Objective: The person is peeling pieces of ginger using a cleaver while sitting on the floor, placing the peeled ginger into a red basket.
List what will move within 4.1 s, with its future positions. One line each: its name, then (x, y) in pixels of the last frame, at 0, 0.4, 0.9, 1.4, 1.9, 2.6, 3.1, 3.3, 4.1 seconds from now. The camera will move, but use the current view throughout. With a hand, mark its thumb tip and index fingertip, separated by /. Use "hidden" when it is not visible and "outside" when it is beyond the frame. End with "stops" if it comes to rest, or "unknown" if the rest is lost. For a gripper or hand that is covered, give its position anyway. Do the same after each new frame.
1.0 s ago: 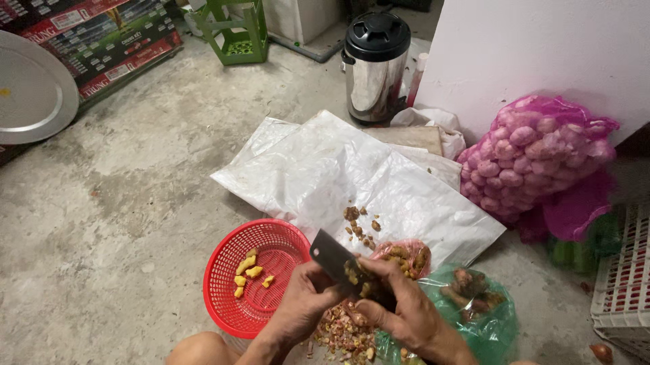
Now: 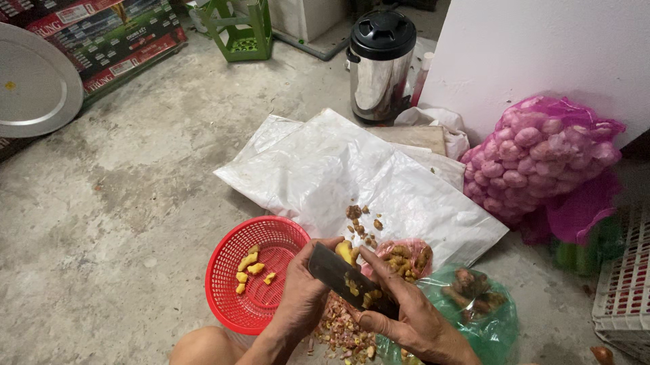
dark steel cleaver: (351, 282) (360, 267) (351, 282) (355, 278) (355, 280) (389, 266) (356, 273) (351, 282) (353, 273)
left hand: (344, 268)/(341, 242) (346, 271)/(345, 246) (339, 262)/(340, 237) (343, 269)/(346, 244) (345, 266)/(353, 243) (348, 259)/(353, 235) (341, 259)/(346, 233) (346, 258)/(347, 233) (344, 265)/(349, 238)
right hand: (361, 315)/(364, 251) (366, 297)/(367, 252) (360, 315)/(364, 251) (366, 307)/(367, 257) (361, 313)/(363, 249) (387, 272)/(374, 237) (363, 302)/(364, 251) (357, 313)/(359, 249) (359, 304)/(361, 255)

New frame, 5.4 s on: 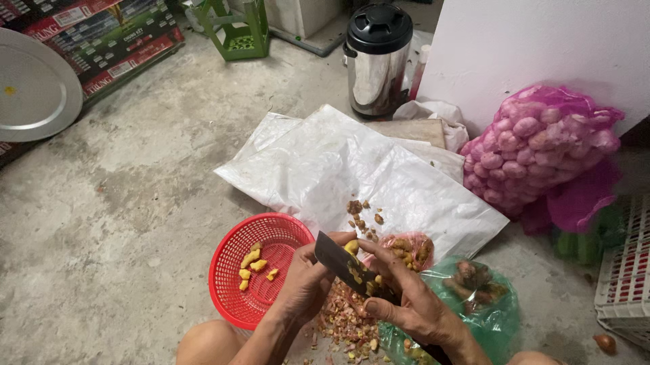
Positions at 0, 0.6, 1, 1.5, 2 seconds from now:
dark steel cleaver: (355, 272) (368, 254) (355, 273) (351, 266) (368, 248)
partly peeled ginger piece: (351, 247) (347, 245) (348, 243) (349, 243) (360, 259)
left hand: (339, 255)/(350, 239) (341, 251)/(348, 234) (335, 253)/(342, 231) (341, 255)/(343, 238) (353, 268)/(357, 248)
right hand: (365, 300)/(362, 246) (378, 279)/(372, 236) (363, 304)/(357, 249) (356, 296)/(354, 249) (380, 275)/(370, 237)

